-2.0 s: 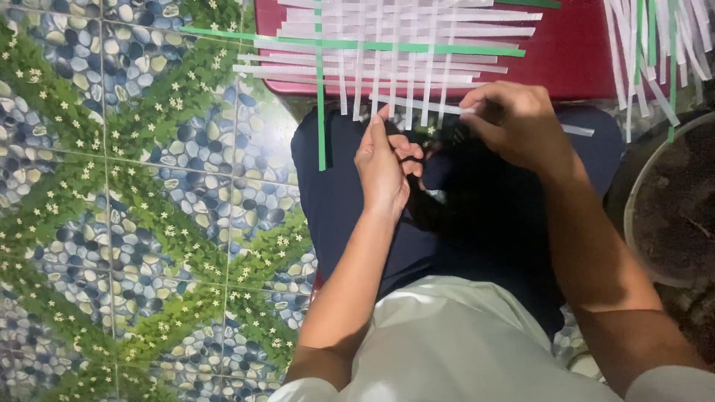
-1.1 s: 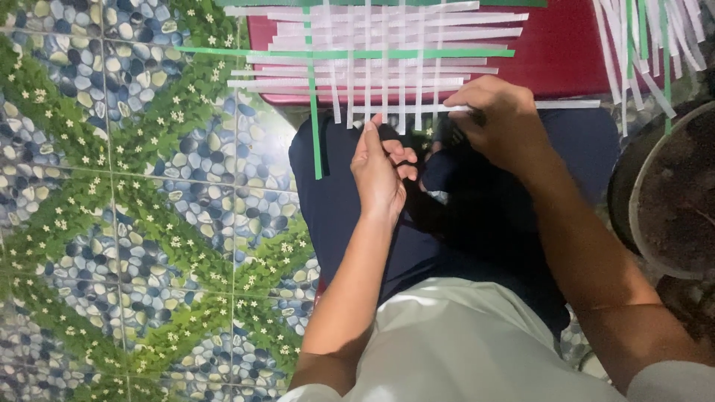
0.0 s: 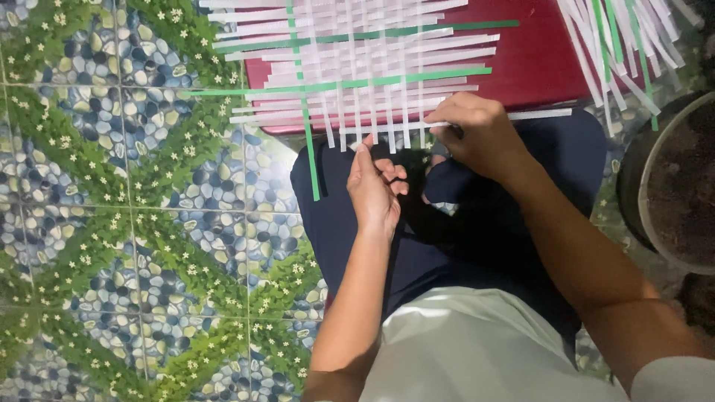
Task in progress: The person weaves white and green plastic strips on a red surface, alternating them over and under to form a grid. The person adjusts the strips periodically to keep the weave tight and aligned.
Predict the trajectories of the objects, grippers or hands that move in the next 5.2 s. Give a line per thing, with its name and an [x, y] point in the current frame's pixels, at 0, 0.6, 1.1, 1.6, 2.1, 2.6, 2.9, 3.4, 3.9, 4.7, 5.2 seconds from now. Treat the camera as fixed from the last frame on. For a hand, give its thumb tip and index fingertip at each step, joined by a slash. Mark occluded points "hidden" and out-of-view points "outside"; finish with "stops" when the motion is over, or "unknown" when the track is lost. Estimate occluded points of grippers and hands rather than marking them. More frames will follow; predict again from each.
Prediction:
white plastic strip: [454, 122] [470, 128] [557, 172] [517, 188] [470, 201] [461, 198] [465, 198] [469, 193] [471, 191] [525, 164] [487, 115]
left hand: [361, 151]/[374, 140] [361, 149]/[372, 141] [412, 210]/[415, 197] [415, 221]/[413, 202] [369, 222]/[347, 189] [367, 214]/[303, 197] [365, 208]/[304, 193] [383, 204]/[339, 179] [383, 205]/[339, 181] [346, 215]/[343, 199] [382, 65]/[361, 14]
right hand: [433, 124]/[429, 123] [451, 133]/[448, 130] [543, 177]/[539, 165] [500, 193]/[495, 184] [458, 203]/[448, 199] [447, 196]/[441, 196] [446, 196]/[440, 193] [450, 192]/[444, 191] [450, 188]/[445, 183] [521, 171]/[517, 166] [458, 112]/[462, 95]

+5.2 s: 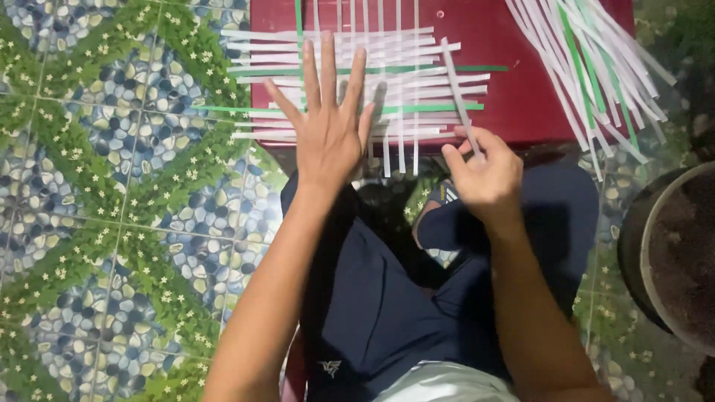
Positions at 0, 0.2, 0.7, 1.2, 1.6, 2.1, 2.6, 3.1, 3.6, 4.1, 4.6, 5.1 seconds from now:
white plastic strip: [478, 154] [463, 150] [464, 135] [455, 130] [435, 156] [423, 162] [430, 147] [446, 135] [446, 144] [441, 133] [431, 147] [419, 155]
left hand: [380, 96]/[363, 48] [392, 95]/[376, 44] [384, 97]/[375, 58] stops
right hand: [450, 149]/[455, 134] [433, 147]/[445, 126] [433, 137]/[444, 126] [431, 136]/[440, 138] [412, 152]/[419, 151] [393, 162]/[401, 129] [414, 135]/[408, 138] [425, 132]/[420, 131] [411, 140]/[417, 138] [414, 135]/[430, 122] [405, 140]/[412, 148] [400, 149]/[410, 160]

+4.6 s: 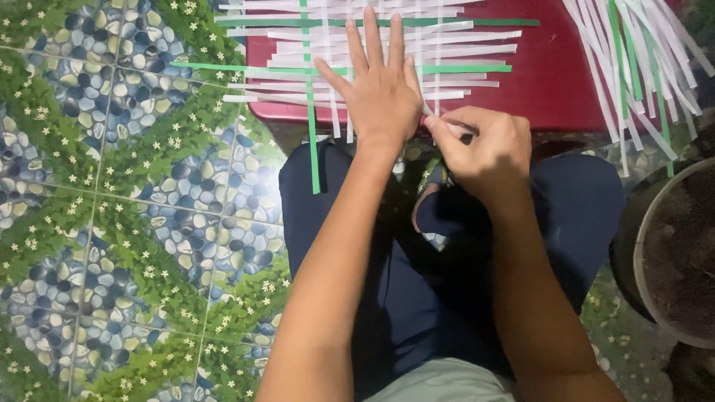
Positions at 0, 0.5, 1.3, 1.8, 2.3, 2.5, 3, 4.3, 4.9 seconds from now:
white plastic strip: [460, 130] [445, 138] [489, 127] [484, 126] [485, 116] [484, 109] [490, 102] [473, 109] [449, 119]
right hand: [430, 120]/[437, 129] [422, 130]/[434, 144] [458, 119]/[450, 138] [451, 129]/[445, 137] [449, 121]/[452, 102] [471, 96]/[449, 115] [473, 92]/[465, 109] [457, 116]/[468, 131] [439, 129]/[435, 111]

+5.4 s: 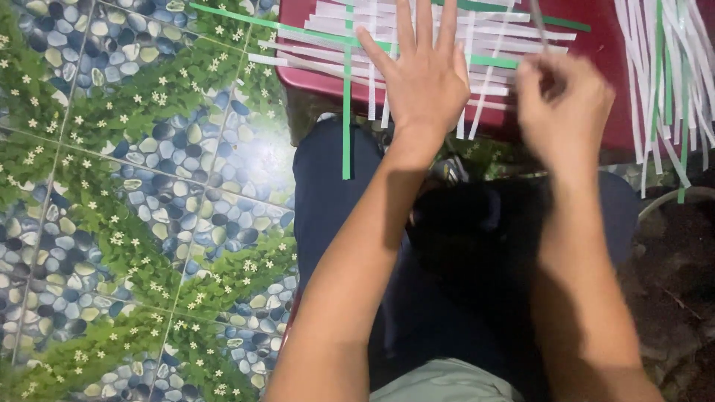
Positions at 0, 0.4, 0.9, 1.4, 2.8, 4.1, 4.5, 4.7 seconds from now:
white plastic strip: [550, 61] [535, 12] [554, 6] [570, 1] hidden hidden hidden hidden
white plastic strip: [504, 27] [504, 27] [504, 27] [504, 27] [504, 27] [504, 27] [520, 13] [526, 17]
left hand: [459, 44]/outside [457, 43]/outside [457, 43]/outside [459, 44]/outside [454, 46]/outside [459, 45]/outside outside [516, 9]/outside
right hand: [524, 68]/[521, 63] [495, 35]/[508, 22] unknown

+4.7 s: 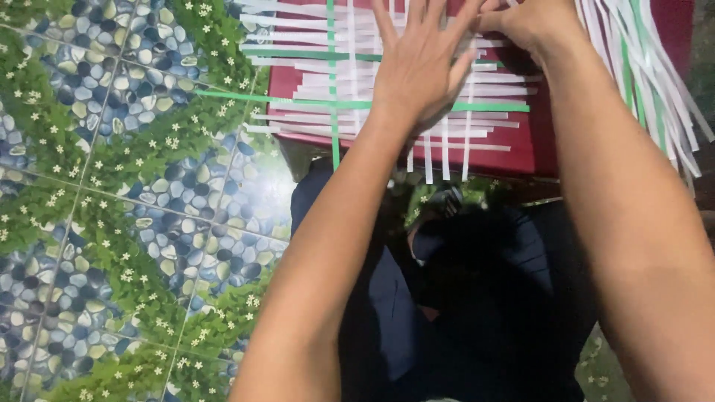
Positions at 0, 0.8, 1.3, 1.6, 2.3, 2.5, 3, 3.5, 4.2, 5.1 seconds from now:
white plastic strip: hidden hidden outside outside outside outside outside [513, 8] outside outside
left hand: [479, 57]/outside [466, 76]/[477, 35] [466, 78]/[476, 38] stops
right hand: [473, 22]/[489, 6] outside outside outside [461, 20]/[487, 3] [465, 16]/outside [476, 20]/[487, 5] [468, 13]/[482, 11] [474, 22]/[463, 8] [481, 2]/[481, 5]

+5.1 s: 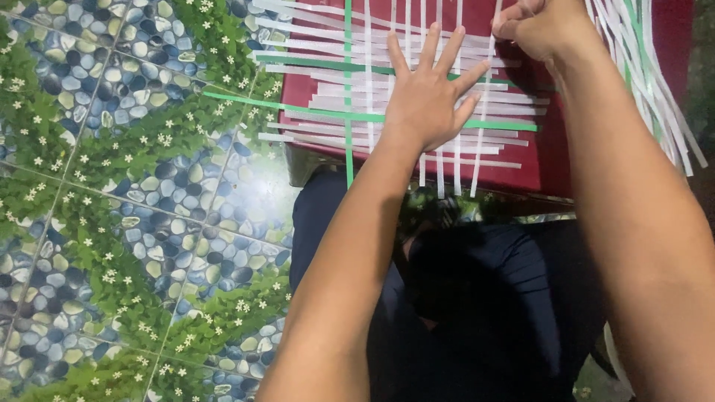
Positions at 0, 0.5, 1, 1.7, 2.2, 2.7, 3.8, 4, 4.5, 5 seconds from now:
white plastic strip: [532, 17] [531, 24] [534, 38] [532, 45] [530, 29] [530, 25] [539, 98] [564, 87] [581, 114] [575, 120]
right hand: [497, 23]/[498, 27] [498, 33]/[505, 31] [489, 22]/[493, 27] [489, 25]/[490, 28] [491, 21]/[503, 26] [498, 31]/[504, 21] [509, 109]/[501, 94] [560, 92]/[554, 90] [579, 117]/[565, 110] [585, 136]/[558, 116]

